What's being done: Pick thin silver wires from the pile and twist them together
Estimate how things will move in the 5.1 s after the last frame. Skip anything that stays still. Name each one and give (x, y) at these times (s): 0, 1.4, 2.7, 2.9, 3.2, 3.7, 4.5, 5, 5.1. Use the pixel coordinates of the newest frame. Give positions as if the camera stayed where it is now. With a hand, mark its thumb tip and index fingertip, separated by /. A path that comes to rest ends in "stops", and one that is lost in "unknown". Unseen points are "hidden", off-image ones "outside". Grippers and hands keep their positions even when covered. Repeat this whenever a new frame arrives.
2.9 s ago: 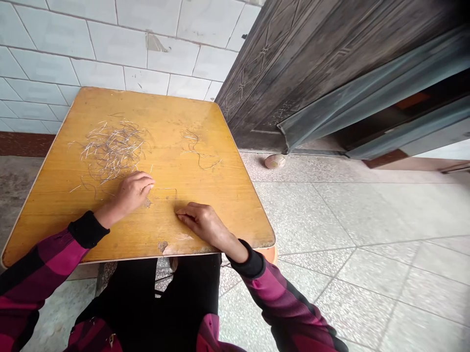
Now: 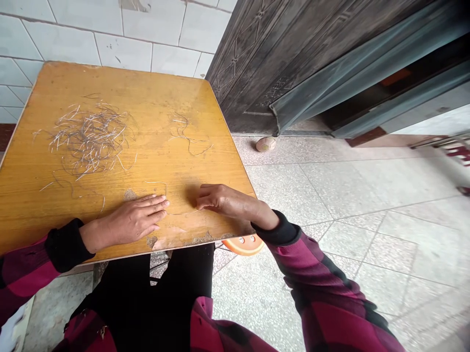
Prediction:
thin silver wire: (167, 200) (165, 196) (166, 188) (163, 187) (159, 189) (153, 180) (175, 170) (174, 166) (175, 162)
left hand: (157, 223)/(169, 214) (149, 182)/(153, 184) (151, 183)/(153, 189) (162, 198)/(159, 207) (160, 197)/(153, 209) (154, 190)/(147, 205) (141, 185)/(139, 194) (101, 163)/(105, 167) (100, 161)/(104, 166)
right hand: (198, 203)/(203, 216) (166, 190)/(169, 192) (166, 180)/(167, 181) (165, 173)/(168, 177) (163, 171)/(163, 175) (168, 207)/(167, 208) (195, 189)/(193, 189) (185, 185)/(186, 188) (186, 175)/(187, 178)

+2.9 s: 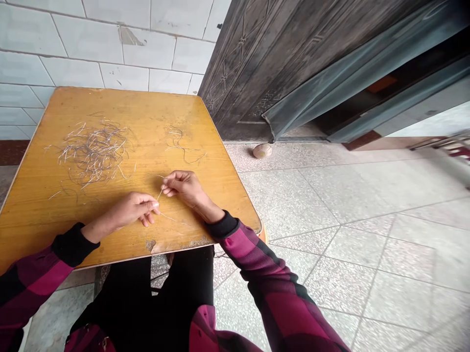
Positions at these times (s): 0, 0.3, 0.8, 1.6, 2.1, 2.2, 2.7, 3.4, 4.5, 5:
thin silver wire: (160, 194) (157, 195) (152, 187) (172, 178) (171, 174) (172, 170) hidden hidden hidden hidden
thin silver wire: hidden hidden hidden hidden (102, 218) (102, 218) (102, 218) hidden (141, 186) (133, 196)
left hand: (160, 203)/(157, 212) (158, 202)/(152, 214) (152, 196)/(147, 210) (140, 192)/(138, 200) (105, 173)/(108, 176) (104, 171)/(107, 175) (101, 177)/(102, 182) (123, 202)/(129, 206) (127, 189)/(130, 191) (127, 193)/(130, 195)
right hand: (162, 180)/(165, 184) (160, 179)/(161, 182) (165, 211)/(165, 213) (191, 195)/(190, 195) (182, 192)/(184, 195) (182, 182)/(184, 186) (157, 179)/(158, 181) (149, 191)/(146, 192) (158, 179)/(151, 184) (142, 202)/(137, 201)

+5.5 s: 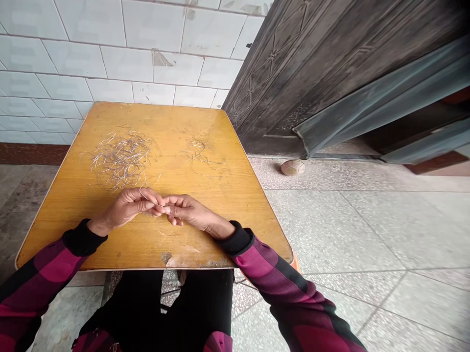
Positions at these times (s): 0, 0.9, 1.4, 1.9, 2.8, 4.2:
thin silver wire: (159, 205) (167, 208) (168, 216) (163, 218) (164, 226) (179, 233)
left hand: (154, 206)/(156, 206) (153, 200)/(159, 204) (157, 210)/(165, 215) (157, 209)/(158, 215) (163, 227)/(162, 215) (163, 227)/(165, 213)
right hand: (162, 211)/(155, 210) (193, 219)/(184, 212) (194, 231)/(185, 219) (175, 245)/(168, 229) (182, 246)/(172, 241) (193, 223)/(195, 228)

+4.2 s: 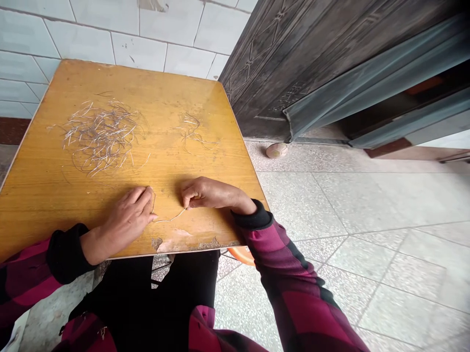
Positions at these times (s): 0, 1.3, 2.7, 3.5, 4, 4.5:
thin silver wire: (170, 218) (149, 201) (175, 196) (179, 187) hidden hidden
left hand: (153, 212)/(155, 196) (132, 184)/(131, 190) (145, 182)/(149, 183) (122, 167)/(126, 166) (121, 167)/(120, 164) unknown
right hand: (185, 206)/(187, 212) (187, 210)/(188, 212) (174, 176)/(171, 177) (184, 212)/(185, 206) (202, 158)/(200, 162) (184, 168)/(182, 168)

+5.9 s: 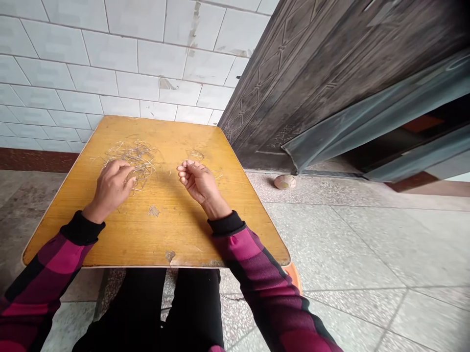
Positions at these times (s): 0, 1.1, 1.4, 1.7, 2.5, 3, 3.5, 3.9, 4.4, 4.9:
long thin silver wire: hidden (164, 210) (166, 208) (173, 216) (170, 200) (167, 203) (166, 206) (165, 214) (162, 208) (163, 208)
left hand: (134, 180)/(137, 175) (162, 198)/(161, 204) (168, 203)/(164, 210) (166, 206)/(164, 208) (150, 187)/(149, 193) (161, 196)/(162, 201) (160, 199)/(162, 203) (161, 201)/(163, 210) (161, 201)/(158, 211) (161, 200)/(157, 210)
right hand: (185, 161)/(185, 165) (164, 207)/(167, 207) (165, 206)/(168, 202) (170, 203)/(170, 203) (173, 197)/(178, 201) (166, 207)/(169, 206) (165, 209)/(166, 213) (164, 210)/(167, 215) (163, 211)/(168, 214) (163, 214)/(168, 221)

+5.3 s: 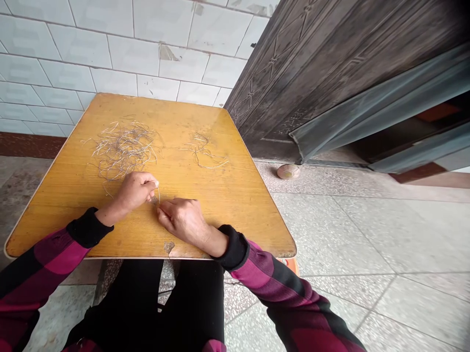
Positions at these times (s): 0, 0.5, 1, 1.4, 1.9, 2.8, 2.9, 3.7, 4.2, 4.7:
long thin silver wire: (159, 196) (155, 202) (161, 197) (164, 201) (165, 195) (164, 190) (162, 190) (164, 197) (167, 194) (172, 196)
left hand: (158, 183)/(154, 193) (156, 189)/(154, 198) (152, 182)/(150, 191) (159, 194)/(162, 199) (165, 196)/(158, 205) (165, 194)/(154, 202) (164, 195)/(153, 202) (162, 190)/(151, 195) (168, 193)/(160, 204) (160, 191)/(163, 184)
right hand: (160, 210)/(165, 216) (155, 219)/(153, 219) (159, 215)/(162, 218) (163, 209)/(162, 211) (163, 203)/(166, 207) (168, 208)/(163, 212) (171, 211)/(163, 212) (195, 197)/(197, 202) (192, 205)/(188, 203) (199, 203)/(194, 198)

